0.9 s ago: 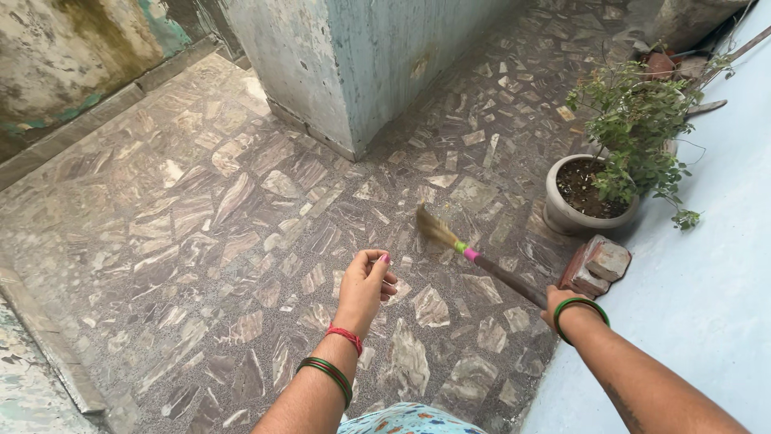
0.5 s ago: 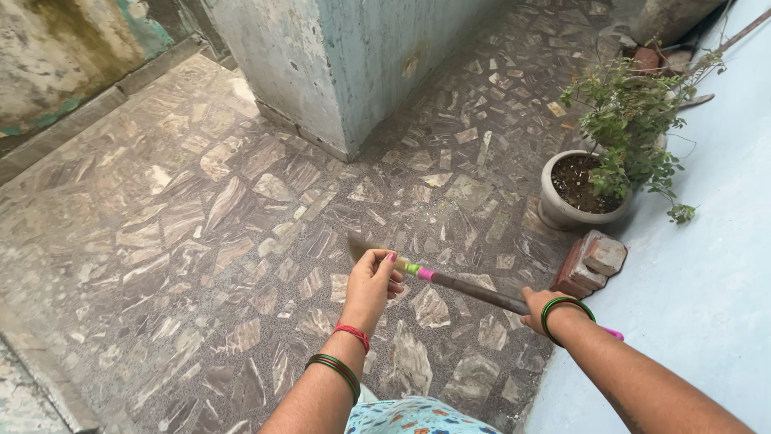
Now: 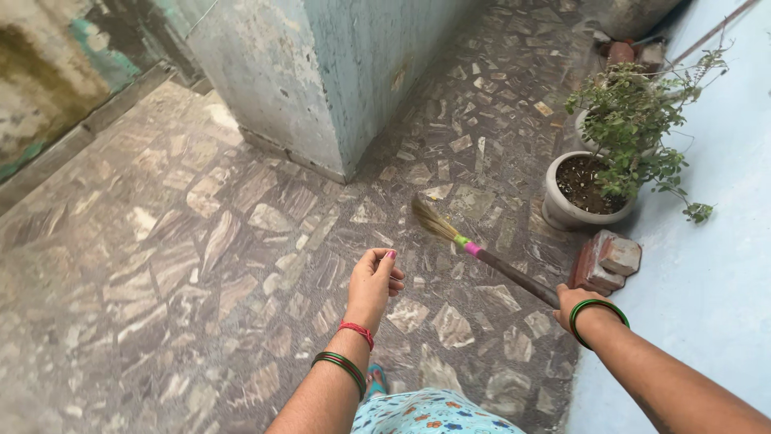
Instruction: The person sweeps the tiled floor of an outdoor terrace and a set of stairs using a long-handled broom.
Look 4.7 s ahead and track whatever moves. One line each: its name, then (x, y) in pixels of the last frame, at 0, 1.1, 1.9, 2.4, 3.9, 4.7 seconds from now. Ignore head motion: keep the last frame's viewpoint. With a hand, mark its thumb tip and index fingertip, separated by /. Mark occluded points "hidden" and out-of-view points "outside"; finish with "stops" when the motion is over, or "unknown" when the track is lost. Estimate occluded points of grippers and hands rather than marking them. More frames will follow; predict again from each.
long-handled grass broom with pink and green bands: (496, 264) (434, 231) (443, 195) (443, 229) (419, 272) (429, 272)
left hand: (390, 254)/(395, 258) (358, 198)/(363, 204) (373, 176)/(376, 182) (418, 166)/(420, 172) (391, 200)/(391, 208) (365, 203)/(365, 209)
right hand: (556, 313)/(567, 298) (501, 256)/(515, 247) (487, 222)/(508, 231) (496, 257)/(509, 256) (426, 343)/(440, 355) (426, 352)/(442, 355)

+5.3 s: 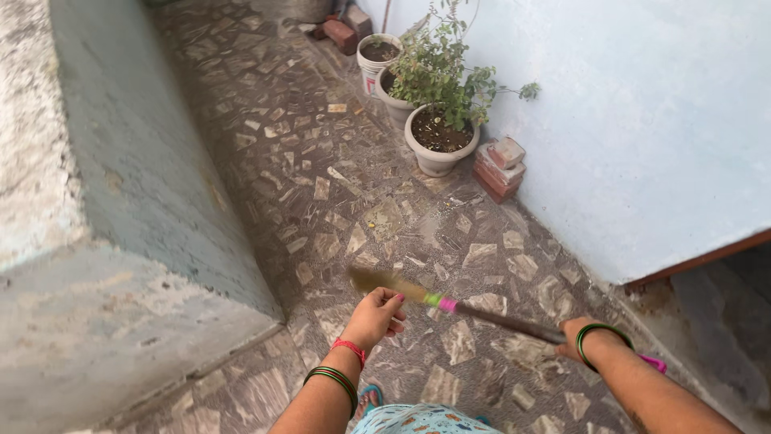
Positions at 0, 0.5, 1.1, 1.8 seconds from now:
long-handled grass broom with pink and green bands: (477, 313) (466, 324) (564, 317) (587, 389)
left hand: (399, 297)/(400, 301) (398, 278)/(400, 284) (419, 271)/(420, 278) (472, 273)/(473, 279)
right hand: (559, 355)/(568, 341) (538, 374)/(550, 362) (550, 375)/(549, 384) (561, 379)/(562, 386)

